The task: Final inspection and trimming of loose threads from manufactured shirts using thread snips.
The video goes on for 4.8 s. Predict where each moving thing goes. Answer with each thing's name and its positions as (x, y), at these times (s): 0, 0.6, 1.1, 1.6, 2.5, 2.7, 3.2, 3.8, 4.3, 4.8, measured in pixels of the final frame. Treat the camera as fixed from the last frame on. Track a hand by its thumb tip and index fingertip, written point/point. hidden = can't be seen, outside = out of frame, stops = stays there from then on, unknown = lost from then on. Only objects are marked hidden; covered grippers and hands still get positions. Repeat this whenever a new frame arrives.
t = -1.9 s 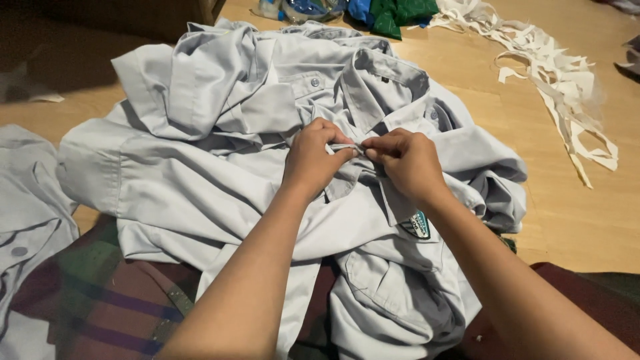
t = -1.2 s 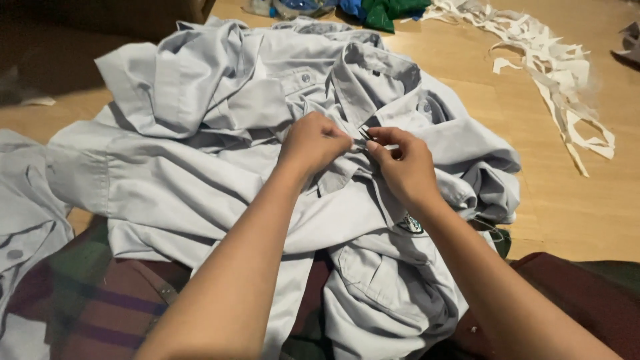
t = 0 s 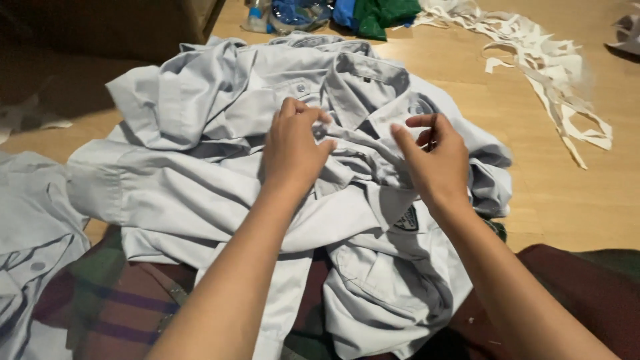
black thread snips: (428, 142) (444, 178) (455, 89) (398, 144) (391, 140) (387, 145) (387, 148) (400, 155) (417, 175) (404, 195)
light blue shirt with shield patch: (340, 210) (358, 207) (372, 191) (355, 197) (355, 201) (352, 202) (352, 205) (350, 201) (344, 208) (349, 208)
left hand: (329, 147)/(324, 127) (323, 122)/(319, 126) (359, 80)/(311, 22) (371, 148)/(337, 104) (363, 131)/(362, 134) (359, 131)/(363, 141) (357, 132)/(359, 144) (358, 154)/(351, 124) (308, 176)/(313, 154) (336, 168)/(327, 160)
right hand: (397, 130)/(409, 127) (420, 183)/(422, 183) (427, 94)/(473, 39) (387, 152)/(393, 125) (380, 153)/(383, 125) (377, 159)/(381, 133) (367, 156)/(376, 134) (380, 156)/(386, 144) (397, 180)/(404, 161) (372, 198)/(395, 202)

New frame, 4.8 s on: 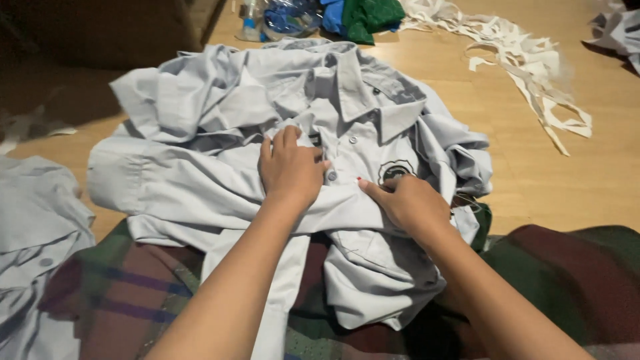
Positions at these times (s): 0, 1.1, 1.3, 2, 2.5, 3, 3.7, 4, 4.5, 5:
black thread snips: (392, 184) (329, 153) (323, 150) (317, 150) (355, 148) (358, 156) (363, 153) (340, 151) (351, 129) (339, 155)
light blue shirt with shield patch: (342, 200) (323, 204) (321, 202) (322, 204) (325, 204) stops
left hand: (328, 163)/(320, 156) (308, 143)/(307, 150) (305, 142)/(304, 150) (303, 143)/(303, 149) (295, 135)/(297, 149) (324, 148)/(321, 145) (324, 146)/(321, 151) (317, 146)/(317, 155) (308, 149)/(308, 150) (316, 154)/(313, 147)
right hand: (363, 187)/(385, 192) (334, 162)/(324, 146) (324, 162)/(320, 146) (315, 160)/(312, 152) (344, 153)/(349, 139) (347, 157)/(356, 146) (346, 150)/(357, 140) (334, 120)/(344, 121) (339, 134)/(353, 127) (332, 169)/(332, 153)

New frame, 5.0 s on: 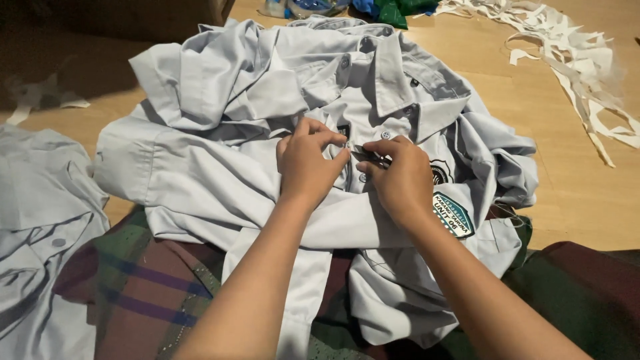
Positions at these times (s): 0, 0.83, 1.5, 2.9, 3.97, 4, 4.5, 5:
black thread snips: (372, 155) (376, 157) (385, 181) (434, 185) (455, 189) (455, 190) (450, 186) (498, 177)
light blue shirt with shield patch: (354, 207) (354, 209) (353, 209) (382, 232) (390, 245) (392, 245) (398, 252) (405, 243)
left hand: (347, 152)/(344, 144) (345, 150)/(344, 153) (343, 122)/(332, 148) (364, 212)/(378, 182) (414, 200)/(413, 196) (413, 199)/(413, 196) (406, 213)/(404, 193) (397, 212)/(383, 183)
right hand: (363, 169)/(364, 152) (362, 161)/(369, 146) (367, 183)/(380, 171) (420, 203)/(419, 181) (428, 191)/(427, 185) (428, 191)/(427, 183) (418, 189)/(422, 187) (475, 177)/(482, 163)

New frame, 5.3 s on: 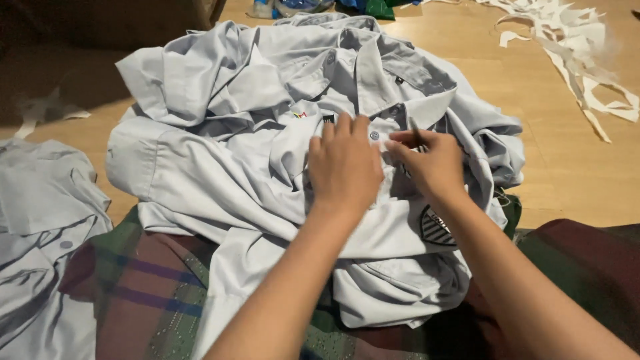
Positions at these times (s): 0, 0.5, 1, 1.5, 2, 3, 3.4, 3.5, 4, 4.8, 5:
black thread snips: (418, 143) (405, 147) (384, 126) (407, 135) (432, 150) (420, 184) (504, 152) (503, 154) (566, 168) (563, 193) (571, 166)
light blue shirt with shield patch: (375, 215) (358, 203) (354, 211) (355, 203) (354, 207) (368, 221) (371, 237) (376, 237) (380, 235) (378, 241) (377, 239)
left hand: (365, 175)/(352, 156) (348, 147)/(340, 143) (334, 126)/(338, 134) (340, 99)/(330, 78) (335, 149)/(347, 135) (381, 130)/(368, 119) (401, 184)/(416, 181) (404, 184)/(418, 183) (402, 182)/(420, 175) (400, 184)/(415, 177) (398, 187)/(413, 177)
right hand: (433, 154)/(437, 145) (395, 143)/(394, 149) (381, 131)/(363, 106) (398, 137)/(391, 113) (423, 125)/(410, 134) (403, 215)/(397, 185) (482, 168)/(497, 145) (487, 162)/(497, 148) (550, 155)/(529, 171) (537, 196)/(524, 206) (554, 163)/(540, 188)

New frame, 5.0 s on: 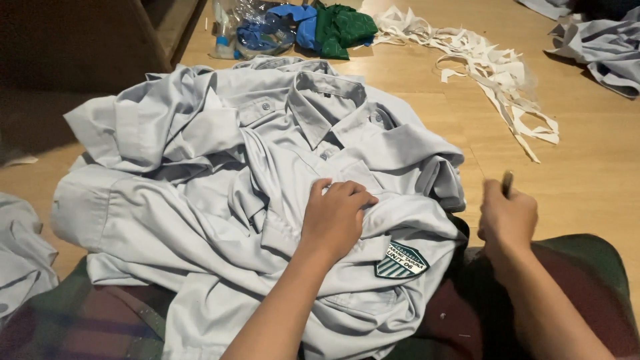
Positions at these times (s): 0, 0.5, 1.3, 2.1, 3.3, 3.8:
black thread snips: (507, 185) (360, 145) (327, 186) (330, 162) (350, 148) (355, 139)
light blue shirt with shield patch: (340, 266) (313, 255) stops
light blue shirt with epaulettes: (326, 143) (326, 143) (323, 156) (321, 147) (322, 154) (324, 159)
left hand: (358, 212)/(372, 203) (331, 162)/(332, 154) (269, 119)/(268, 118) (269, 120)/(253, 87) (310, 133)/(263, 104) (308, 133)/(306, 146)
right hand: (493, 182)/(485, 206) (344, 149)/(340, 130) (325, 193)/(305, 177) (321, 167)/(315, 146) (342, 160)/(337, 136) (338, 143)/(342, 153)

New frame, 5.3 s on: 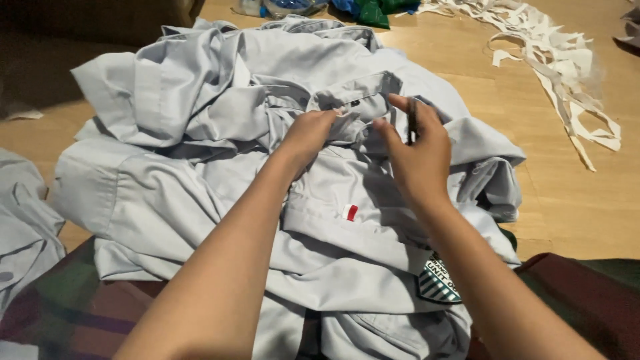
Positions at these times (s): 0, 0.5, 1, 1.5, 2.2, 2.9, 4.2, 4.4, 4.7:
black thread snips: (412, 122) (398, 147) (386, 158) (403, 166) (388, 173) (389, 168) (421, 127) (382, 197) (399, 200)
light blue shirt with epaulettes: (355, 148) (360, 154) (360, 156) (364, 153) (372, 137) (372, 138) (370, 133) (364, 153) (370, 151)
left hand: (338, 114)/(340, 123) (361, 153)/(348, 144) (361, 154)/(345, 143) (370, 147)/(347, 138) (370, 147)/(368, 122) (368, 145)/(360, 130) (349, 150)/(333, 125) (339, 142)/(363, 106) (338, 157)/(338, 165)
right hand: (375, 126)/(389, 100) (388, 160)/(397, 121) (388, 168)/(380, 146) (392, 173)/(402, 146) (386, 180)/(391, 132) (385, 180)/(389, 145) (387, 131)/(409, 111) (373, 210)/(366, 182) (387, 212)/(378, 188)

